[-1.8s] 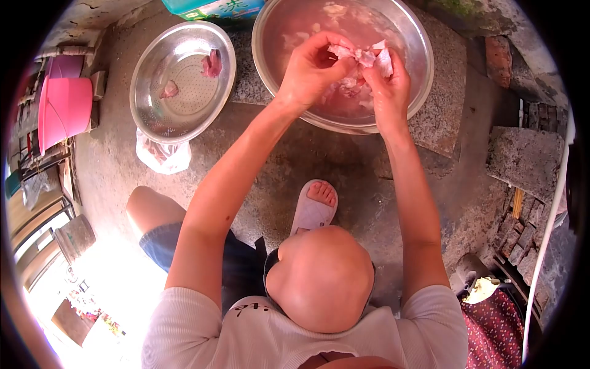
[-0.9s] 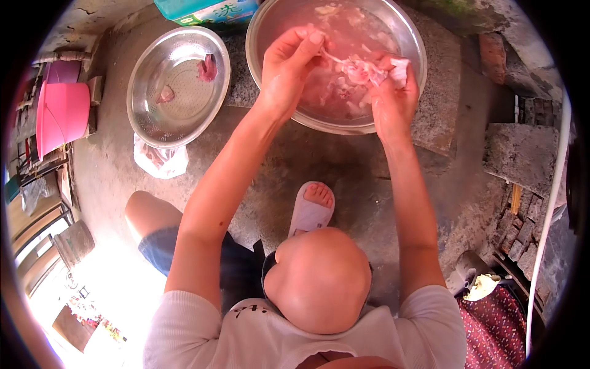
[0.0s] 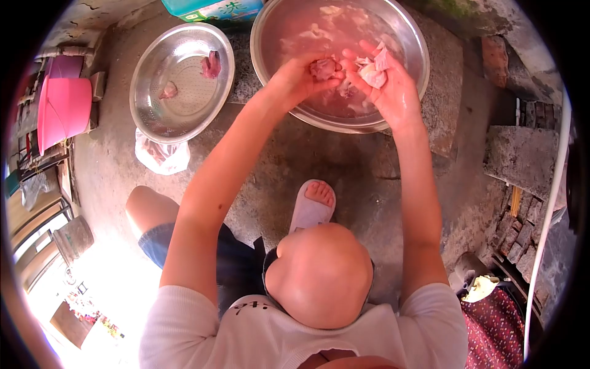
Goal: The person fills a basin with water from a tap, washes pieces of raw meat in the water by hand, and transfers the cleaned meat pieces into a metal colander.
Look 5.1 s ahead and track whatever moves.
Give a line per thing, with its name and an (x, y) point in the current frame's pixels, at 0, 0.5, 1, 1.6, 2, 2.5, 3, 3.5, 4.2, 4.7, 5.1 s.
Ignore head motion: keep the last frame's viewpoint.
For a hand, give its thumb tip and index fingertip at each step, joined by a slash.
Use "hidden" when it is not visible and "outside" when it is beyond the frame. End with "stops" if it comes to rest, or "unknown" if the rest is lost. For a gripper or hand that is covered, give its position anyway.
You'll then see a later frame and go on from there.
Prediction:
small clump of pale raw meat: (355, 70) (344, 79) (346, 71) (346, 69) (348, 73) (342, 66) (350, 67) (351, 69) (351, 82) (185, 69) (257, 91)
left hand: (324, 52)/(335, 59) (327, 56)/(354, 62) (314, 42)/(359, 47) (325, 43)/(367, 49) (332, 48)/(366, 52) (312, 40)/(354, 40) (320, 44)/(352, 44) (355, 75)/(355, 64) (359, 86)/(361, 74) (192, 62)/(197, 60) (257, 91)/(267, 82)
right hand: (384, 53)/(360, 45) (379, 49)/(355, 42) (361, 65)/(367, 54) (358, 78)/(358, 69) (365, 72)/(362, 63) (393, 65)/(390, 46) (370, 78)/(369, 69) (381, 70)/(367, 77) (397, 74)/(396, 71) (387, 72)/(387, 68) (296, 85)/(290, 73)

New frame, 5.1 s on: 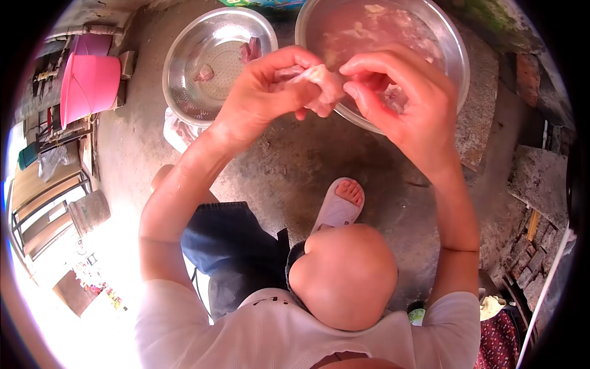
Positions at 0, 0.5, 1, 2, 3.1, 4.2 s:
small clump of pale raw meat: (313, 83) (332, 91) (326, 83) (209, 78) stops
handful of raw meat pieces: hidden hidden hidden (384, 81) (404, 73) (401, 74)
left hand: (317, 83)/(325, 76) (338, 97)/(347, 85) (303, 82)/(321, 65) (372, 49)/(377, 55) (373, 60)/(381, 46) (382, 81)/(393, 48)
right hand: (358, 84)/(356, 71) (384, 80)/(381, 78) (413, 70)/(412, 78) (404, 59)/(390, 59) (443, 68)/(424, 53) (441, 80)/(438, 56)

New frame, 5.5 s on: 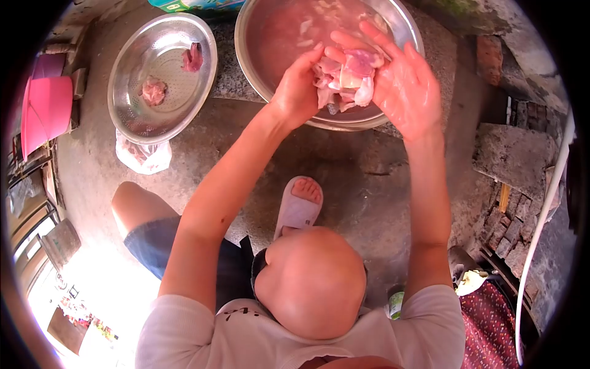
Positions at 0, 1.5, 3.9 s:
handful of raw meat pieces: (347, 78) (304, 109) hidden
left hand: (320, 48)/(348, 56) (314, 87)/(319, 85) (222, 115)/(232, 90)
right hand: (413, 41)/(362, 25) (124, 50)/(140, 52) (108, 165)/(99, 167)

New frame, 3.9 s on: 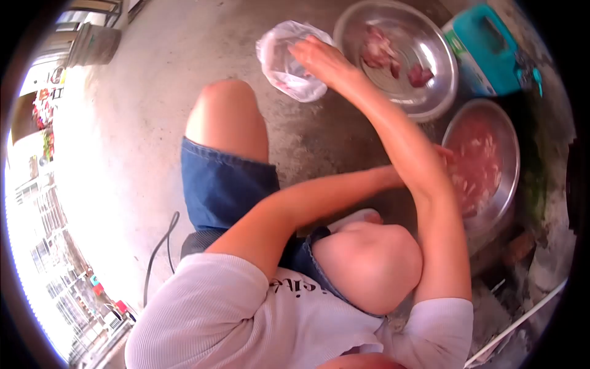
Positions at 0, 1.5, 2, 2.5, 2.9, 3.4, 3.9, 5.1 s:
handful of raw meat pieces: hidden (481, 189) (492, 211) (489, 205) (489, 209) (497, 161) (408, 70) (408, 70)
left hand: (442, 163)/(451, 153) (471, 178)/(480, 170) (487, 179)/(488, 190) (497, 182)/(504, 193) (489, 174)/(499, 190) (499, 129)/(509, 144) (464, 162)/(461, 154) (490, 179)/(489, 191)
right hand: (303, 49)/(291, 37) (496, 197)/(495, 187) (510, 232)/(506, 207) (490, 217)/(486, 203) (508, 226)/(507, 208) (501, 231)/(497, 220) (451, 195)/(464, 178) (486, 206)/(493, 202)

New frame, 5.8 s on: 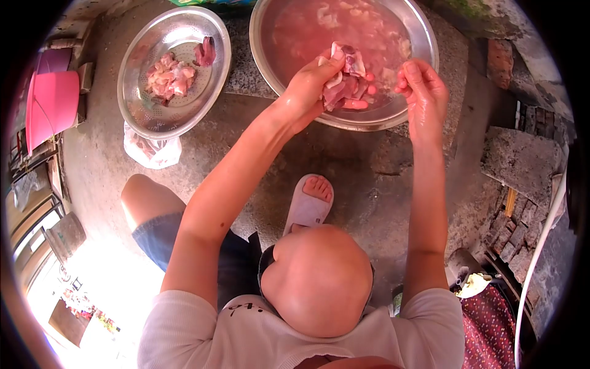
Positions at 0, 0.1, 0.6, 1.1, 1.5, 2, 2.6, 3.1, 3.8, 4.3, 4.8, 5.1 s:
handful of dark pink meat chunks: (344, 77) (344, 77) (347, 79) (343, 88) (348, 99) (332, 81) (331, 84) (331, 79) (318, 81) (311, 78) (308, 86) (297, 95)
left hand: (343, 53)/(363, 61) (344, 53)/(363, 62) (352, 58)/(358, 64) (334, 55)/(360, 70) (343, 70)/(374, 81) (318, 59)/(336, 63) (318, 59)/(343, 57) (314, 57)/(345, 54) (305, 59)/(337, 60) (300, 57)/(307, 69) (289, 63)/(302, 73) (262, 77)/(272, 69)
right hand: (408, 66)/(403, 63) (401, 71)/(401, 64) (372, 70)/(375, 61) (374, 81)/(379, 70) (388, 67)/(389, 65) (381, 72)/(384, 70) (355, 92)/(349, 74) (366, 73)/(370, 56) (398, 82)/(407, 64) (407, 69)/(398, 66) (343, 90)/(347, 84) (290, 71)/(291, 67)

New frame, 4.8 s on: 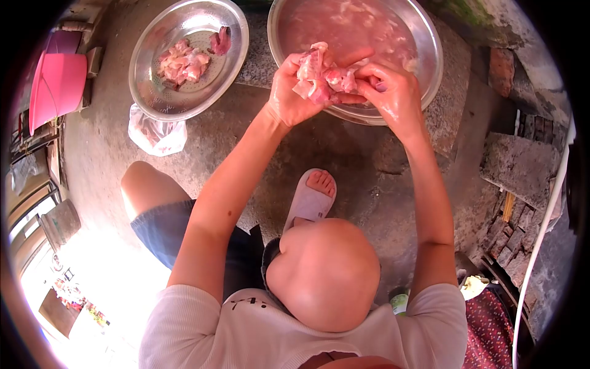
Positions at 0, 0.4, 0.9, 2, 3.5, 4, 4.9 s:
handful of dark pink meat chunks: (323, 76) (314, 82) hidden (333, 59) (206, 40) stops
left hand: (310, 49)/(322, 58) (281, 62)/(293, 54) (290, 90)/(303, 100) (301, 32)/(326, 19) (338, 32)/(351, 37) (324, 37)/(335, 39) (338, 38)/(364, 33)
right hand: (357, 80)/(361, 74) (313, 54)/(313, 52) (126, 137)/(125, 135) (358, 73)/(372, 41) (381, 59)/(375, 58) (402, 63)/(388, 52) (410, 65)/(404, 52)

